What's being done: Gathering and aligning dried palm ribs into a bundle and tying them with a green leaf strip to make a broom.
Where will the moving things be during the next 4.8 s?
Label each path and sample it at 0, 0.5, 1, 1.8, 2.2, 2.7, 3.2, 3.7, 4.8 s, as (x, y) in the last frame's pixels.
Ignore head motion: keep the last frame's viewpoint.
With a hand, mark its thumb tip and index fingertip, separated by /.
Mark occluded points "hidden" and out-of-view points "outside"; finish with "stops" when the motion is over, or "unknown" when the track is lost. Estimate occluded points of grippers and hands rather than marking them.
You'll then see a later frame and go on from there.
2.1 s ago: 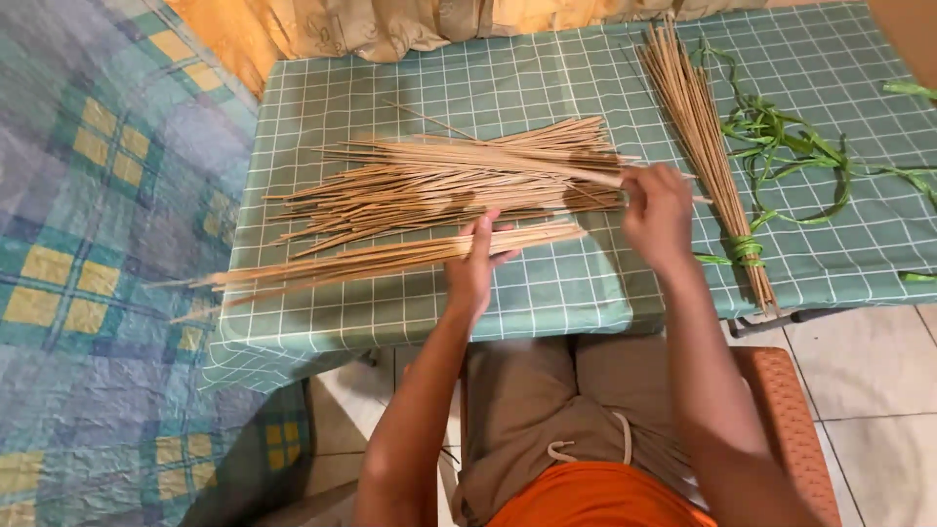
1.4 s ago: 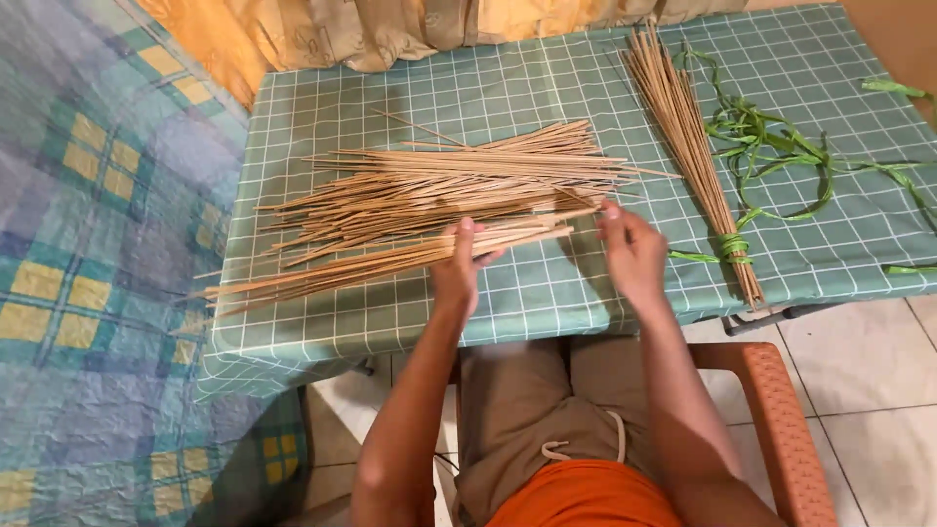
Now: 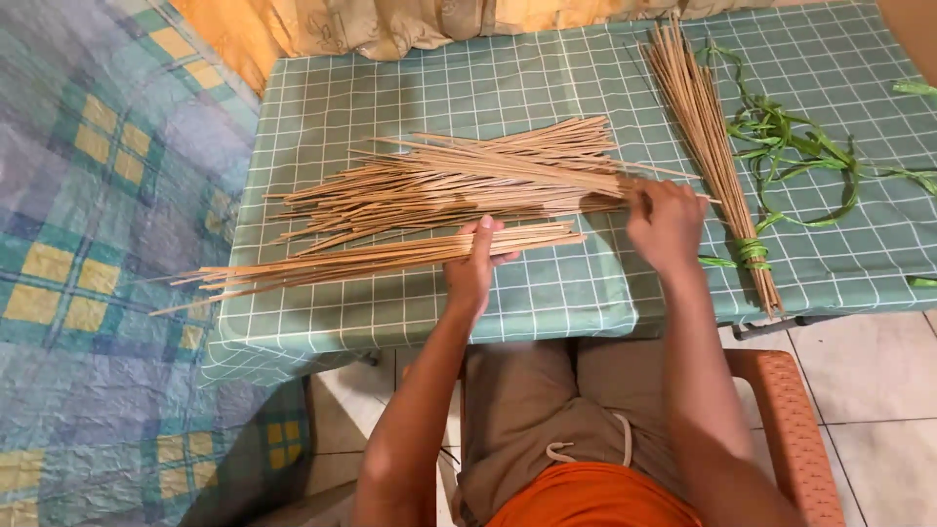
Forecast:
untied bundle of dried palm ribs: (398, 256) (401, 253) (401, 255) (399, 258) (398, 257) (398, 261) (396, 262) (394, 261) (412, 272)
left hand: (485, 219)/(492, 224) (497, 226)/(505, 218) (476, 218)/(481, 222) (480, 220)/(485, 225) (481, 221)/(487, 226) (470, 218)/(477, 224) (468, 217)/(469, 226) (471, 219)/(474, 226) (484, 227)/(516, 245)
right hand: (632, 193)/(633, 195) (640, 220)/(622, 213) (634, 212)/(670, 175) (590, 240)/(617, 196) (588, 254)/(594, 199) (582, 253)/(613, 198) (577, 261)/(600, 210) (569, 259)/(575, 217) (569, 244)/(580, 221)

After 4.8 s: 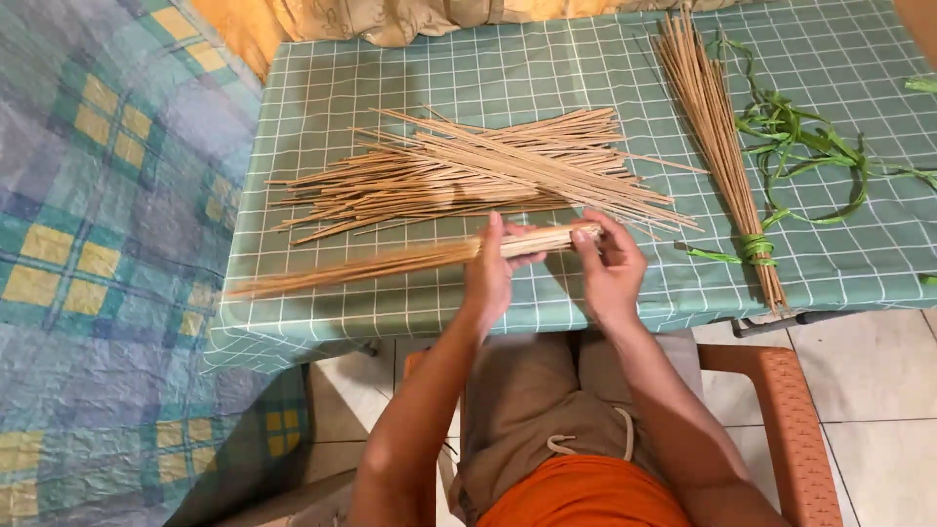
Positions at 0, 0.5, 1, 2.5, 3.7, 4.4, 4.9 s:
untied bundle of dried palm ribs: (417, 258) (424, 253) (403, 244) (396, 255) (384, 260) (379, 256) (385, 251)
left hand: (492, 214)/(523, 233) (508, 225)/(533, 214) (505, 233)/(521, 224) (471, 213)/(497, 214) (476, 219)/(499, 225) (470, 208)/(495, 214) (480, 211)/(494, 198)
right hand: (576, 233)/(588, 210) (581, 233)/(587, 223) (616, 191)/(617, 170) (607, 228)/(648, 175) (549, 258)/(558, 201) (614, 192)/(610, 184) (634, 189)/(614, 179)

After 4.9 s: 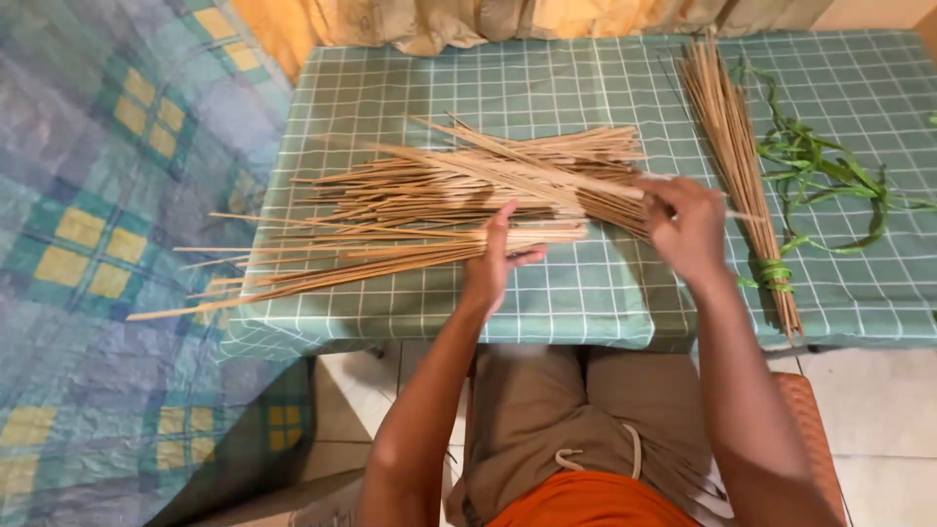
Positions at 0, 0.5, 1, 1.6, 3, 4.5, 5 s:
left hand: (498, 220)/(512, 208) (506, 223)/(522, 228) (496, 217)/(510, 219) (495, 230)/(510, 232) (493, 219)/(514, 231) (508, 219)/(522, 220) (491, 214)/(502, 215)
right hand: (651, 207)/(632, 196) (585, 236)/(590, 217) (624, 253)/(640, 223) (596, 257)/(657, 207) (568, 275)/(576, 219) (590, 249)/(578, 234) (649, 239)/(691, 196)

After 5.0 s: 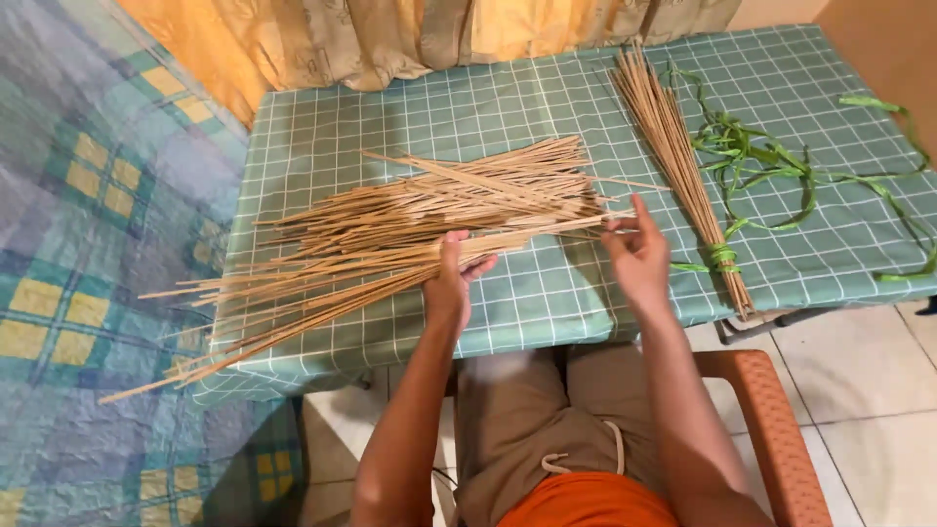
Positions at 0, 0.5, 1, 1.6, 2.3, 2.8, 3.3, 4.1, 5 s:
untied bundle of dried palm ribs: (369, 274) (372, 271) (382, 287) (386, 292) (377, 287) (371, 275) stops
left hand: (452, 235)/(465, 234) (464, 241)/(479, 241) (481, 243)/(508, 258) (477, 248)/(495, 238) (485, 246)/(494, 225) (478, 241)/(488, 244) (467, 235)/(477, 236) (459, 238)/(470, 245) (471, 238)/(484, 241)
right hand: (604, 240)/(635, 196) (550, 272)/(556, 221) (557, 247)/(552, 244) (576, 202)/(581, 208) (597, 202)/(586, 202) (533, 241)/(542, 231) (580, 262)/(577, 251) (555, 261)/(583, 204) (596, 223)/(587, 206)

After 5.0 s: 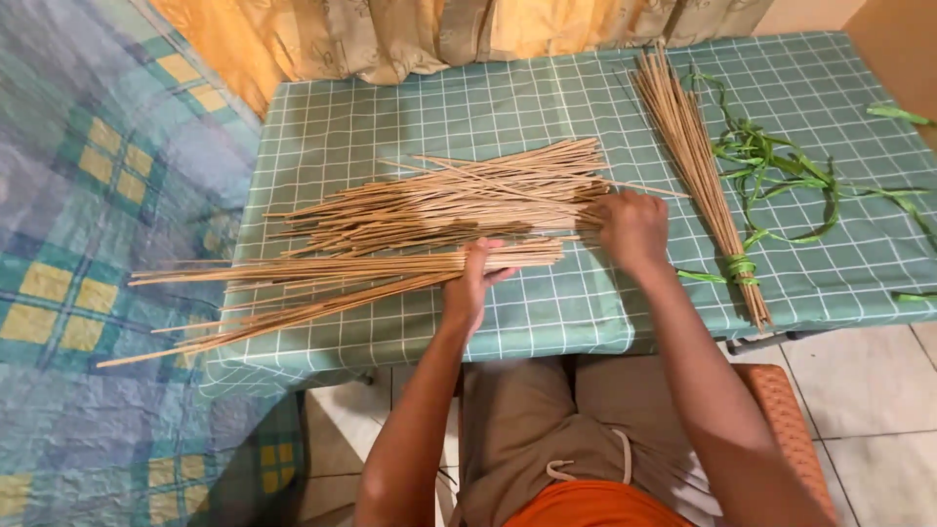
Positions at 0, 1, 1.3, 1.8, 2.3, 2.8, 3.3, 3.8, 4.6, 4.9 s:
untied bundle of dried palm ribs: (378, 274) (376, 284) (377, 286) (382, 283) (402, 284) (403, 292) (402, 288) (387, 279) stops
left hand: (483, 240)/(495, 244) (472, 234)/(486, 237) (479, 241)/(491, 244) (487, 239)/(501, 241) (506, 253)/(519, 249) (502, 251)/(524, 247) (503, 260)/(525, 257) (496, 260)/(511, 236) stops
right hand: (609, 229)/(601, 211) (605, 256)/(666, 204) (553, 268)/(613, 216) (581, 256)/(634, 213) (552, 257)/(554, 241) (565, 252)/(561, 255) (559, 255)/(558, 254) (640, 227)/(637, 217) (592, 252)/(597, 237) (593, 247)/(593, 242)

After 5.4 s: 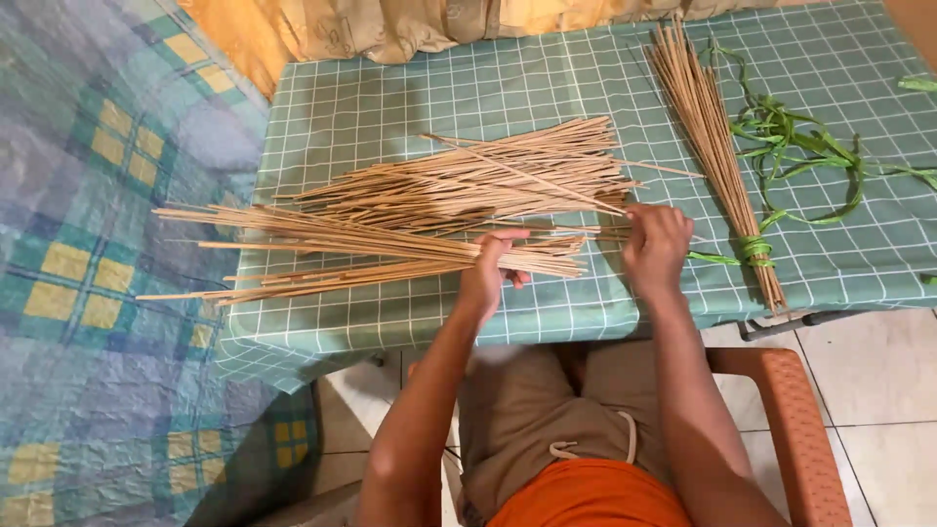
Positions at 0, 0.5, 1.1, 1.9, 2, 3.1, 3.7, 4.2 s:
untied bundle of dried palm ribs: (395, 253) (393, 251) (380, 267) (379, 268) (381, 271) (425, 274) (444, 273) (415, 301)
left hand: (507, 243)/(525, 231) (517, 244)/(528, 220) (486, 223)/(501, 218) (483, 222)/(500, 221) (489, 224)/(504, 223) (519, 215)/(560, 235) (512, 236)/(520, 236) (489, 275)/(502, 276)
right hand: (636, 217)/(625, 216) (585, 242)/(577, 250) (634, 212)/(650, 190) (607, 235)/(683, 201) (567, 258)/(605, 196) (638, 205)/(632, 203) (703, 187)/(685, 190) (801, 131)/(829, 156)

